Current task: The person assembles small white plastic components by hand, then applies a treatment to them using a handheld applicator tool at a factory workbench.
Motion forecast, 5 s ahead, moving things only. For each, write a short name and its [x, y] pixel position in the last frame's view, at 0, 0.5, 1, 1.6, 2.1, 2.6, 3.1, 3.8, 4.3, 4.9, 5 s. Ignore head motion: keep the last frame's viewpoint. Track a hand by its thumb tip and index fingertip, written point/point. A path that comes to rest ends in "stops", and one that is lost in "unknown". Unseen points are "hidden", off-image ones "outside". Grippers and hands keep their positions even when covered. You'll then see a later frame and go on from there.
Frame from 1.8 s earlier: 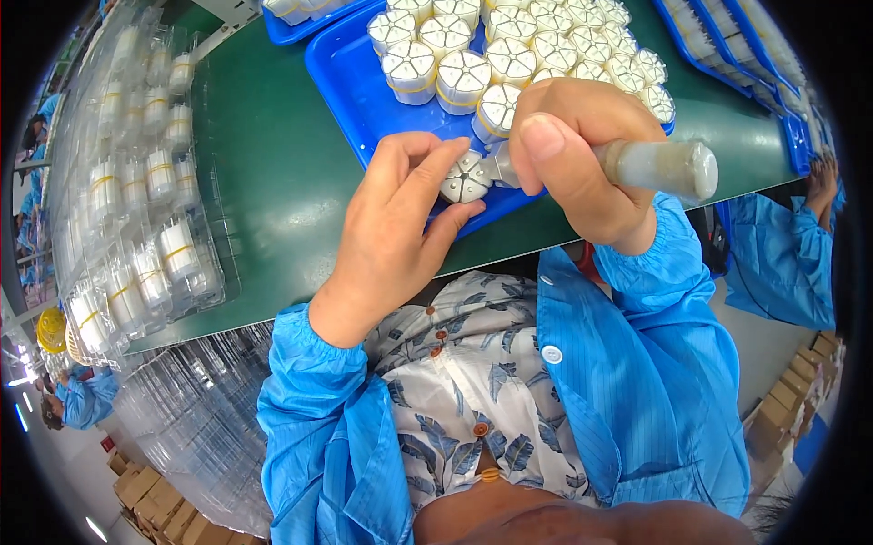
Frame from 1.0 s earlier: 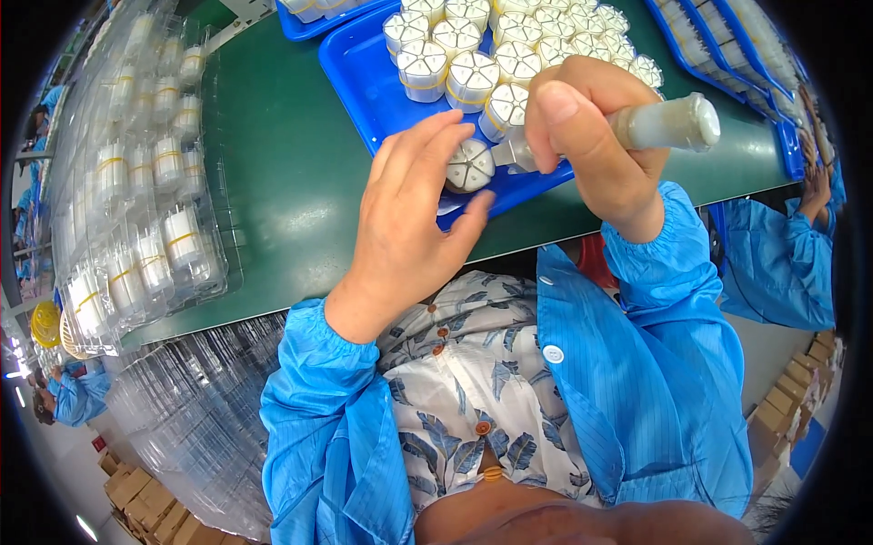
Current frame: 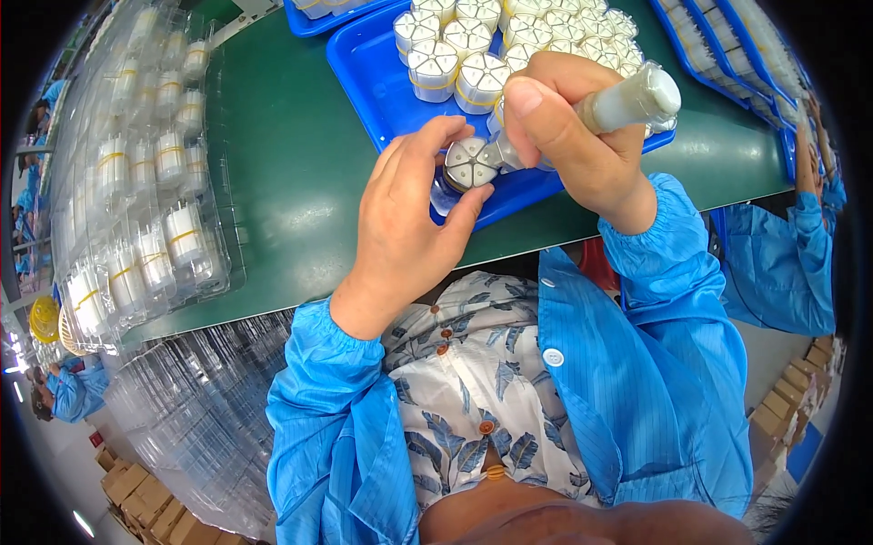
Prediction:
handheld syringe-like applicator: [580, 117] [584, 112] [589, 106] [643, 116] [659, 215] [610, 237] [657, 208] [642, 158] [587, 149] [581, 114] [611, 118]
rubber-banded bundle of white plastic parts: [469, 165] [467, 166] [464, 165] [453, 165] [410, 188] [79, 352] [75, 306] stops
rubber-banded bundle of white plastic parts: [434, 69] [434, 69] [434, 69] [434, 69] [434, 69] [434, 69] [434, 69] [452, 155] [459, 167] stops
left hand: [486, 190]/[463, 123] [483, 190]/[457, 124] [478, 188]/[442, 119] [456, 194]/[430, 113] [382, 228]/[367, 103] [95, 377]/[53, 363] [60, 313]/[57, 298] [457, 177]/[452, 119] [473, 194]/[456, 139] [480, 191]/[452, 139] [482, 195]/[461, 136]
right hand: [510, 104]/[535, 139] [510, 96]/[537, 135] [513, 82]/[535, 125] [595, 70]/[593, 128] [641, 168]/[615, 208] [613, 194]/[583, 220] [647, 150]/[617, 186] [583, 111]/[582, 147] [507, 124]/[520, 142] [506, 90]/[524, 133] [535, 78]/[546, 130]

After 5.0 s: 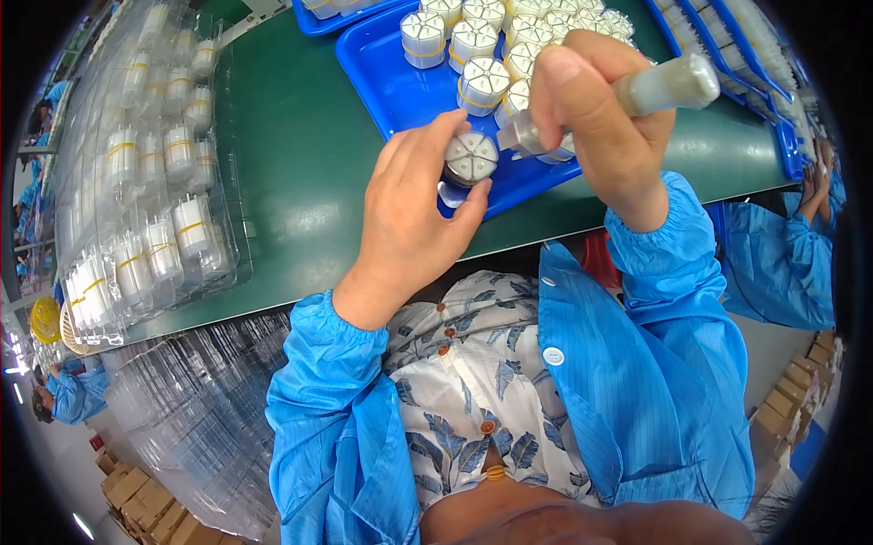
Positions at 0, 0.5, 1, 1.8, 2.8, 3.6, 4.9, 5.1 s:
handheld syringe-like applicator: [610, 104] [573, 123] [569, 104] [560, 117] [551, 87] [578, 191] [572, 216] [646, 166]
rubber-banded bundle of white plastic parts: [469, 158] [472, 161] [471, 159] [465, 161] [465, 157] [441, 157] [68, 310] hidden
left hand: [488, 187]/[468, 128] [484, 184]/[467, 131] [479, 187]/[465, 127] [481, 185]/[456, 112] [468, 183]/[452, 117] [414, 173]/[419, 97] [38, 325]/[37, 319] [193, 213]/[171, 199]
right hand: [540, 68]/[550, 117] [500, 106]/[528, 131] [502, 90]/[526, 122] [488, 113]/[511, 135] [483, 79]/[516, 119] [503, 202]/[506, 167] [512, 194]/[508, 184] [600, 129]/[594, 139]

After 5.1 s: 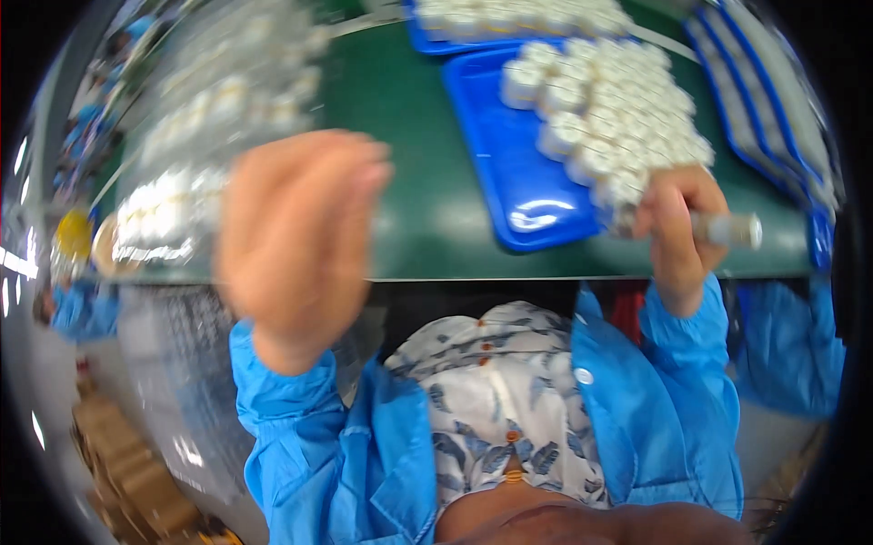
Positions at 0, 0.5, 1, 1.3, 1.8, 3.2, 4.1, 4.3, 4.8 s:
handheld syringe-like applicator: [685, 226] [661, 215] [649, 193] [633, 192] [672, 179] [643, 162] [615, 166] [646, 160] [615, 164]
rubber-banded bundle of white plastic parts: [521, 83] [527, 89] [540, 194] [544, 196] [541, 196] [537, 190] stops
left hand: [341, 160]/[330, 140] [537, 101]/[519, 68] [536, 217]/[547, 170] [541, 221]/[542, 174] [544, 217]/[546, 170] [547, 212]/[536, 153] [546, 208]/[538, 152] stops
right hand: [656, 192]/[650, 199] [619, 185]/[622, 203] [604, 161]/[611, 186] [591, 159]/[598, 184] [631, 137]/[626, 173] [612, 134]/[614, 174] [575, 145]/[582, 175] [596, 140]/[609, 170] [570, 150]/[587, 172]

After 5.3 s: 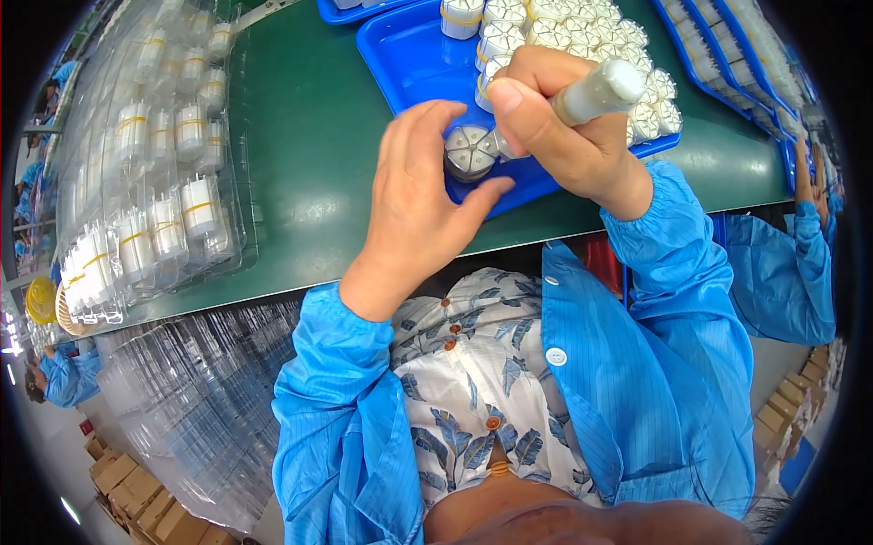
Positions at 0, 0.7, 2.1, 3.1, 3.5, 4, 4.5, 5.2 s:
handheld syringe-like applicator: [557, 108] [555, 104] [539, 238] [594, 139] [618, 127] [593, 124] [589, 108] [565, 134]
rubber-banded bundle of white plastic parts: [471, 153] [472, 151] [84, 163] [91, 144] stops
rubber-banded bundle of white plastic parts: [461, 15] [461, 15] [461, 15] [434, 36] [463, 152] [472, 155] stops
left hand: [482, 171]/[460, 110] [477, 176]/[459, 114] [74, 137]/[52, 144] [456, 59]/[418, 20] [471, 181]/[457, 128] [475, 184]/[471, 124] [489, 178]/[469, 119] [484, 176]/[466, 112]
right hand: [495, 96]/[520, 125] [486, 93]/[525, 119] [476, 229]/[483, 214] [549, 110]/[551, 126] [563, 84]/[570, 127] [525, 94]/[544, 128] [519, 85]/[549, 126] [501, 112]/[527, 137]

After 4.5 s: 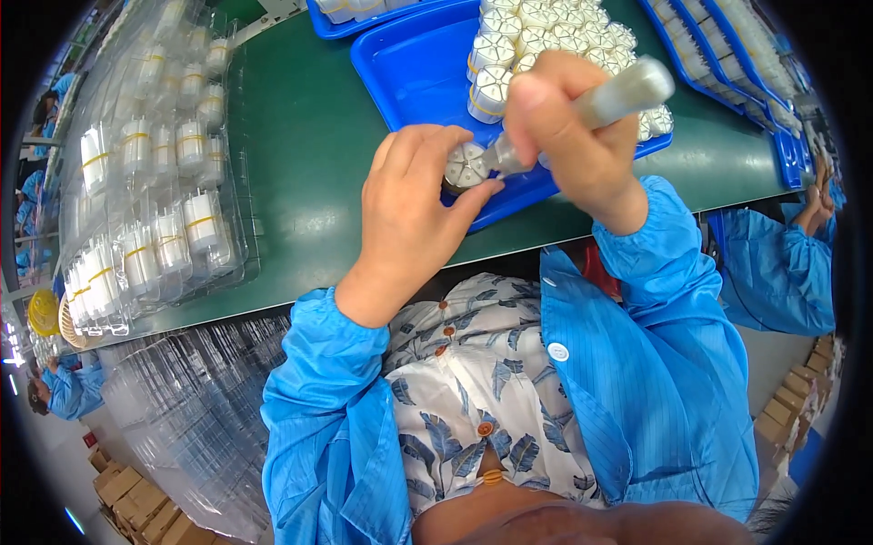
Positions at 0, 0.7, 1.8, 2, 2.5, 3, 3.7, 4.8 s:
handheld syringe-like applicator: [576, 114] [554, 141] [542, 121] [553, 112] [553, 117] [557, 103] [568, 103] [677, 149]
rubber-banded bundle of white plastic parts: [467, 166] [466, 166] [458, 162] [456, 159] [458, 165] [459, 165] [455, 163] [425, 166]
left hand: [483, 186]/[462, 129] [478, 185]/[458, 122] [475, 183]/[449, 122] [466, 177]/[435, 119] [466, 189]/[446, 124] [468, 185]/[442, 118] [460, 185]/[443, 120] [404, 168]/[422, 111]
right hand: [506, 96]/[538, 134] [490, 123]/[517, 145] [466, 113]/[507, 136] [479, 102]/[515, 129] [479, 109]/[519, 131] [493, 87]/[526, 123] [496, 91]/[523, 128] [645, 110]/[625, 134]

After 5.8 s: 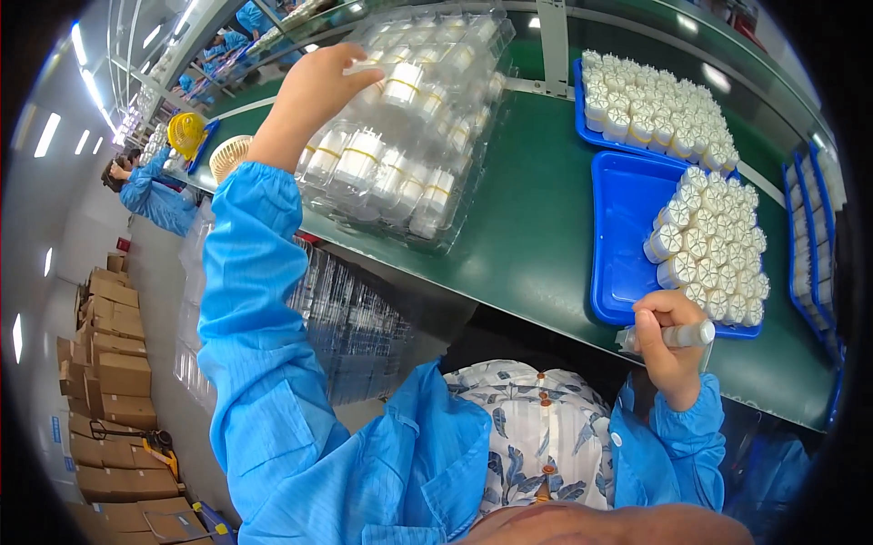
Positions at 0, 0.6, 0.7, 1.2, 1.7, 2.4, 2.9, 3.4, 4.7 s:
handheld syringe-like applicator: [666, 337] [708, 334] [731, 329] [699, 310] [717, 297] [715, 299] [724, 288] [698, 283] [688, 285]
rubber-banded bundle of white plastic parts: [363, 74] [388, 88] stops
rubber-banded bundle of white plastic parts: [663, 243] [663, 243] [663, 243] [670, 244] [631, 288] [636, 285] [631, 277] stops
left hand: [376, 59]/[355, 42] [430, 70]/[437, 53] [553, 200]/[562, 169] [672, 255]/[678, 224] [627, 306]/[648, 269] [629, 312]/[648, 265] [625, 293]/[645, 258] [630, 295]/[648, 261] [625, 298]/[639, 258]
right hand: [637, 315]/[638, 313] [688, 308]/[686, 312] [713, 299]/[707, 304] [683, 282]/[681, 296] [693, 266]/[689, 288] [690, 270]/[688, 292] [708, 259]/[700, 281] [671, 254]/[675, 281] [661, 256]/[666, 278]

